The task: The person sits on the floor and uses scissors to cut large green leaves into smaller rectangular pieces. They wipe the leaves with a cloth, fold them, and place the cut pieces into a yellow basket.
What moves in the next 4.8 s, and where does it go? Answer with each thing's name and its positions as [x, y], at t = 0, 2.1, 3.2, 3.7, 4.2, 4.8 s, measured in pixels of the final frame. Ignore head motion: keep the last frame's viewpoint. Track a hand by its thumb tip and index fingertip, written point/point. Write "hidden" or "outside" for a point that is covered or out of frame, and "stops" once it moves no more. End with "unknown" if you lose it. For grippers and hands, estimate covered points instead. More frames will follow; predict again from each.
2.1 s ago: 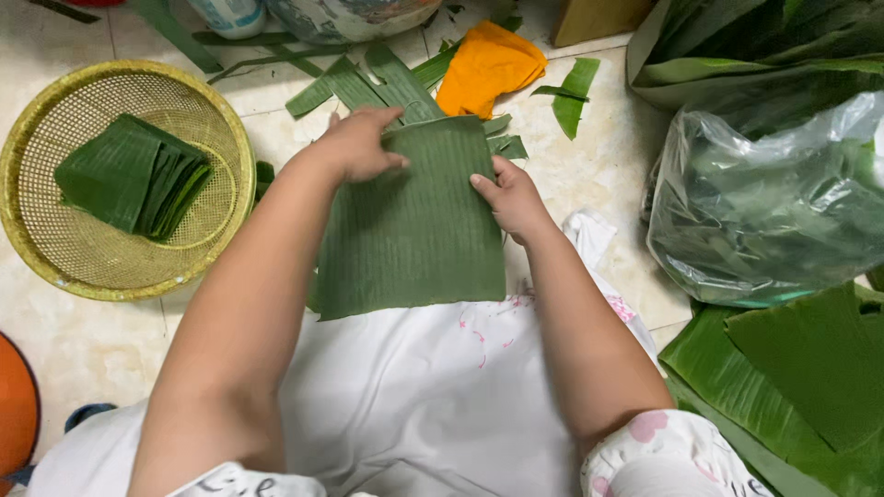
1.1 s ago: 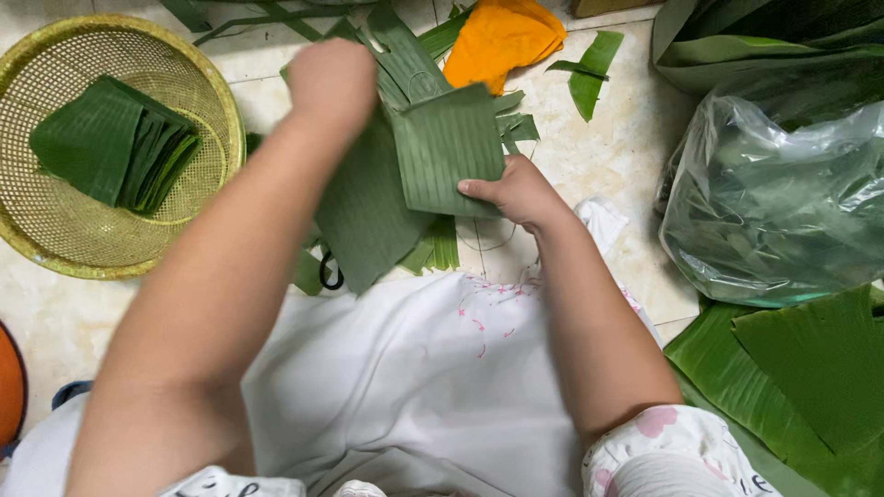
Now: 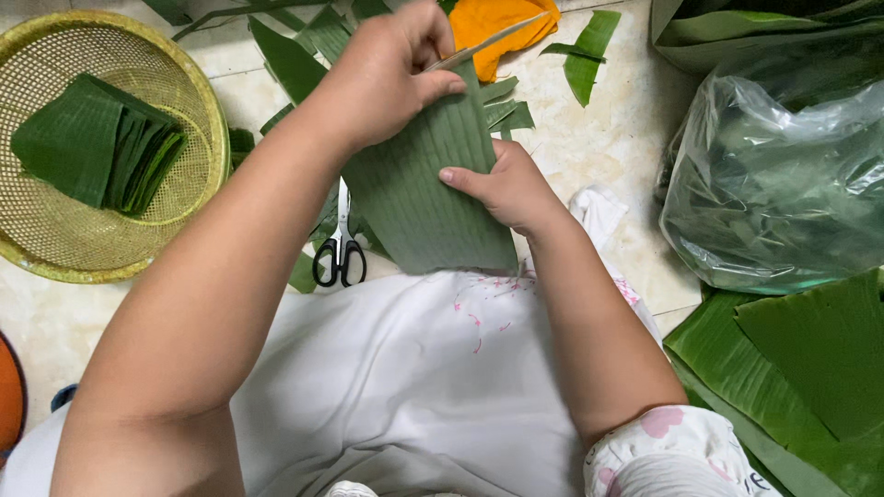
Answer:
banana leaf sheet: [428, 186] [482, 181] [421, 218] [420, 182] [418, 184] [492, 135]
left hand: [460, 87]/[440, 54] outside [457, 62]/[453, 1] [352, 144]/[354, 151] [350, 143]/[343, 152] [252, 161]/[226, 146]
right hand: [444, 172]/[444, 161] [490, 180]/[494, 176] [450, 163]/[438, 164] [457, 144]/[453, 143] [443, 152]/[445, 149] [521, 111]/[524, 107]

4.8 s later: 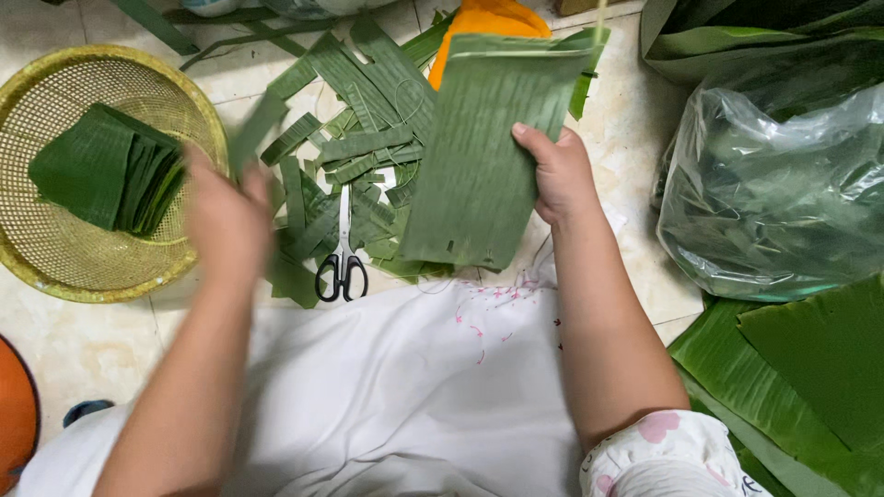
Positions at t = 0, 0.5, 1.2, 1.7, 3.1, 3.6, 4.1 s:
banana leaf sheet: [486, 149] [434, 215] [435, 231] [429, 247] [425, 248] [346, 164] [416, 198]
black-handled scissors: [343, 253] [326, 247] [235, 279] [270, 270] [293, 230] [439, 259] [415, 323]
left hand: [255, 180]/[231, 167] [344, 283]/[324, 254] [262, 320]/[271, 266] [281, 303]/[302, 252] [339, 270]/[337, 209] [429, 245]/[440, 232] [437, 351]/[442, 344]
right hand: [513, 125]/[516, 121] [448, 179]/[445, 180] [448, 197]/[443, 198] [439, 207]/[436, 212] [432, 212]/[433, 219] [445, 170]/[420, 178] [463, 186]/[474, 193]

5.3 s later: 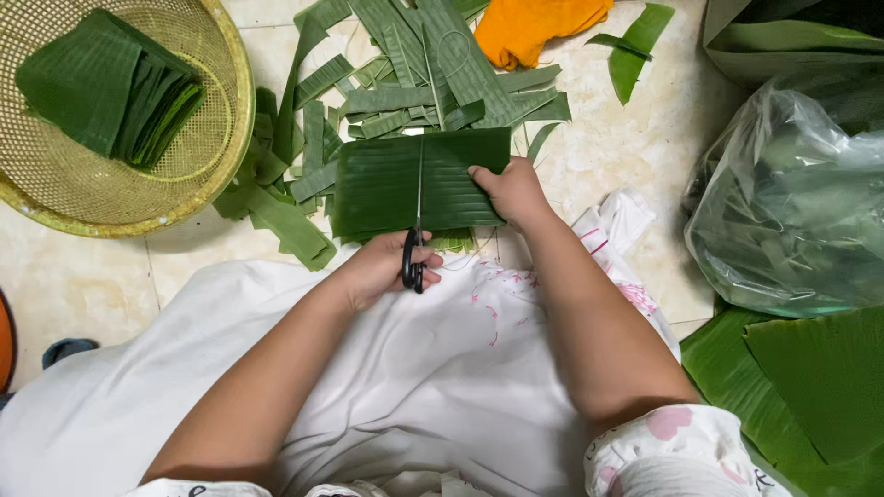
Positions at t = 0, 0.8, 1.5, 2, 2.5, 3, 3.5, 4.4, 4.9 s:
banana leaf sheet: [421, 179] [481, 171] [426, 163] [463, 144] [536, 101] [471, 128] [386, 152] [121, 73] [99, 71]
black-handled scissors: [416, 235] [432, 268] stops
left hand: [432, 252]/[432, 240] [397, 235]/[390, 232] [353, 169]/[352, 162] [380, 163]/[394, 169] [492, 294]/[495, 305] [447, 174]/[437, 174] [341, 180]/[335, 189] [82, 117]/[67, 114] [239, 252]/[254, 245]
right hand: [472, 171]/[477, 171] [494, 168]/[499, 162] [465, 150]/[465, 158] [476, 142]/[478, 131] [550, 103]/[556, 99] [495, 135]/[496, 115] [537, 114]/[527, 112] [537, 125]/[527, 120] [496, 142]/[491, 139]

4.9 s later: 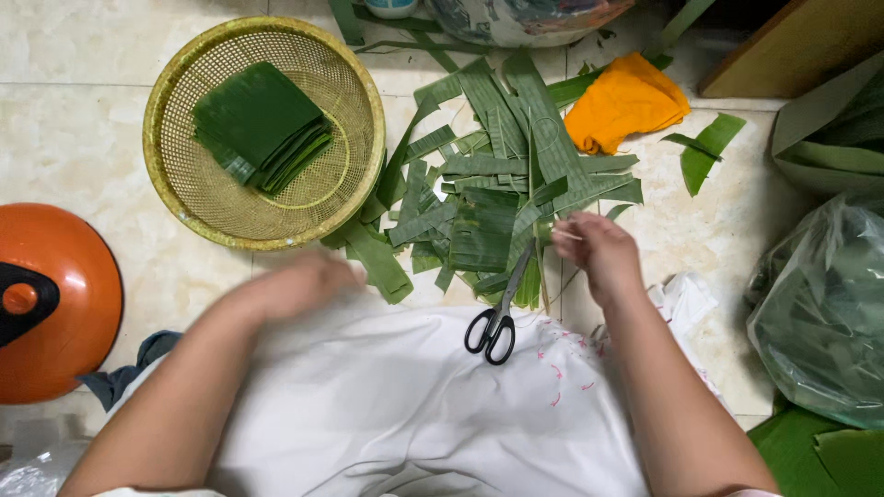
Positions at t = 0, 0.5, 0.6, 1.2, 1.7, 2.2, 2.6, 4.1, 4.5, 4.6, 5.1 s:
yellow mesh basket: [264, 133] [267, 135] [270, 142] [286, 161] [286, 161] [286, 161] [286, 161] hidden hidden hidden hidden
stack of cut leaf squares: [265, 131] [265, 131] [265, 131] [265, 147] [278, 152] [275, 154] [277, 153] hidden hidden hidden hidden
dark green banana leaf piece: [851, 463] [851, 463] [851, 463] [851, 463] [851, 463] [851, 463] [851, 463] [851, 463] [851, 463] [851, 463] outside
left hand: [344, 280]/[354, 276] [227, 181]/[227, 179] [232, 180]/[236, 183] [244, 164]/[253, 177] [258, 183]/[260, 185] [231, 167]/[239, 170] [338, 330]/[336, 334] unknown
right hand: [579, 217]/[573, 213] [332, 249]/[330, 222] [335, 254]/[340, 234] [294, 142]/[314, 117] [312, 157]/[313, 123] [318, 161]/[317, 127] [317, 157]/[323, 105] outside outside outside outside

